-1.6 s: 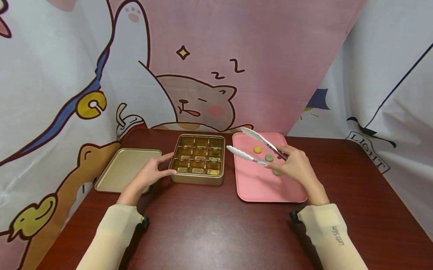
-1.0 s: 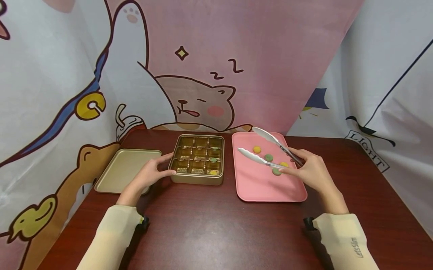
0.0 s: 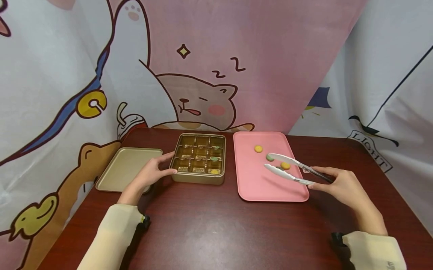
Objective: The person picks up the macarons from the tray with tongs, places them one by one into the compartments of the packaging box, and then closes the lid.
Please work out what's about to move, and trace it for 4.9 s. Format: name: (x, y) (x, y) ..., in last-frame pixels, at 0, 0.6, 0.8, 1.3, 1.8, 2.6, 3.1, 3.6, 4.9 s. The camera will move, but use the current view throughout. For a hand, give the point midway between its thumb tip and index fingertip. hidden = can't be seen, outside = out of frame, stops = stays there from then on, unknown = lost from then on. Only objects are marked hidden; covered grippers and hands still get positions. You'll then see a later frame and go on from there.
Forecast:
white-tipped metal tongs: (298, 172) (308, 179) (308, 180) (308, 181) (306, 181) (300, 176) (290, 172) (279, 169) (243, 166)
green macaron: (279, 170) (279, 170) (279, 170) (279, 169) (277, 169) (271, 165) (261, 163) (250, 160) (214, 162)
right hand: (316, 177) (326, 186) (326, 187) (327, 187) (324, 187) (318, 182) (308, 178) (298, 174) (260, 171)

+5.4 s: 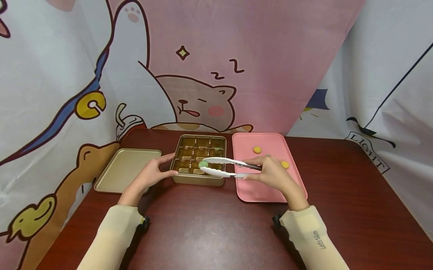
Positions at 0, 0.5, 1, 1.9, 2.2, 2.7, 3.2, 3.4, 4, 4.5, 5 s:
white-tipped metal tongs: (231, 168) (233, 166) (245, 161) (277, 156) (285, 158) (300, 163) (311, 168) (312, 170) (312, 173) stops
right hand: (247, 171) (249, 169) (264, 166) (294, 162) (301, 164) (318, 170) (326, 176) (327, 179) stops

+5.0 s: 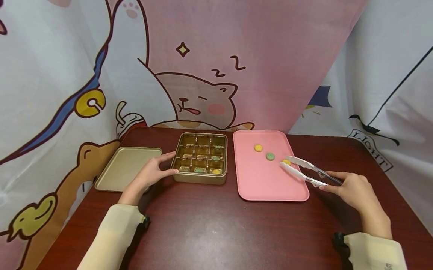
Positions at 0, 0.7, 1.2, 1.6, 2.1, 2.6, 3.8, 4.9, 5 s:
white-tipped metal tongs: (313, 174) (313, 174) (309, 174) (306, 173) (301, 171) (290, 164) (233, 155) (253, 153) (258, 153)
yellow macaron: (287, 162) (285, 163) (281, 162) (277, 161) (272, 159) (261, 154) (207, 150) (198, 156) (198, 156)
right hand: (329, 181) (328, 181) (326, 181) (322, 181) (318, 178) (307, 171) (246, 160) (268, 159) (272, 159)

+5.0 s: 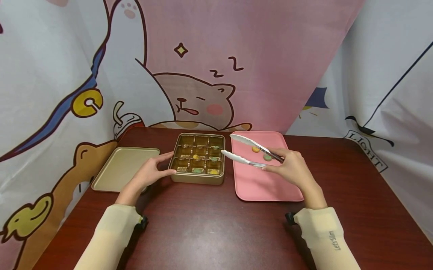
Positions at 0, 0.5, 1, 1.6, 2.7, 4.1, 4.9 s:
white-tipped metal tongs: (255, 153) (274, 155) (284, 160) (289, 164) (291, 167) (284, 161) (264, 151)
green macaron: (267, 157) (267, 157) (267, 157) (267, 157) (269, 156) (262, 150) (241, 141)
right hand: (270, 160) (290, 162) (300, 168) (305, 171) (306, 174) (300, 167) (279, 156)

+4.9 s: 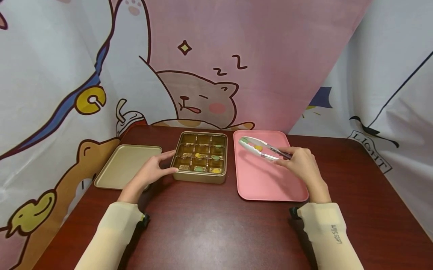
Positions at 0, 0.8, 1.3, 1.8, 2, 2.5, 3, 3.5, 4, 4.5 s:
white-tipped metal tongs: (267, 151) (238, 143) (227, 142) (227, 142) (228, 139) (236, 139) (258, 143) (276, 152) (281, 158) (281, 159)
green macaron: (244, 140) (217, 135) (206, 136) (204, 145) stops
right hand: (282, 156) (252, 149) (241, 145) (241, 145) (241, 143) (250, 144) (275, 149) (291, 157) (294, 163) (295, 164)

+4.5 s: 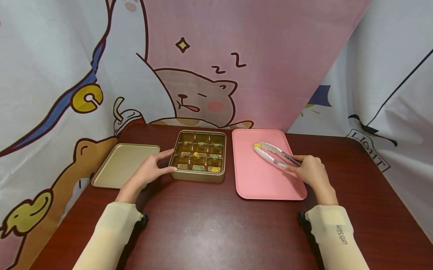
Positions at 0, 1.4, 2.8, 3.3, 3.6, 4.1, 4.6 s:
white-tipped metal tongs: (280, 157) (281, 160) (286, 166) (285, 165) (281, 164) (268, 161) (242, 157)
yellow macaron: (258, 146) (259, 150) (261, 154) (259, 153) (255, 151) (240, 150) (215, 150)
right hand: (294, 163) (294, 166) (301, 173) (301, 171) (298, 171) (285, 167) (260, 163)

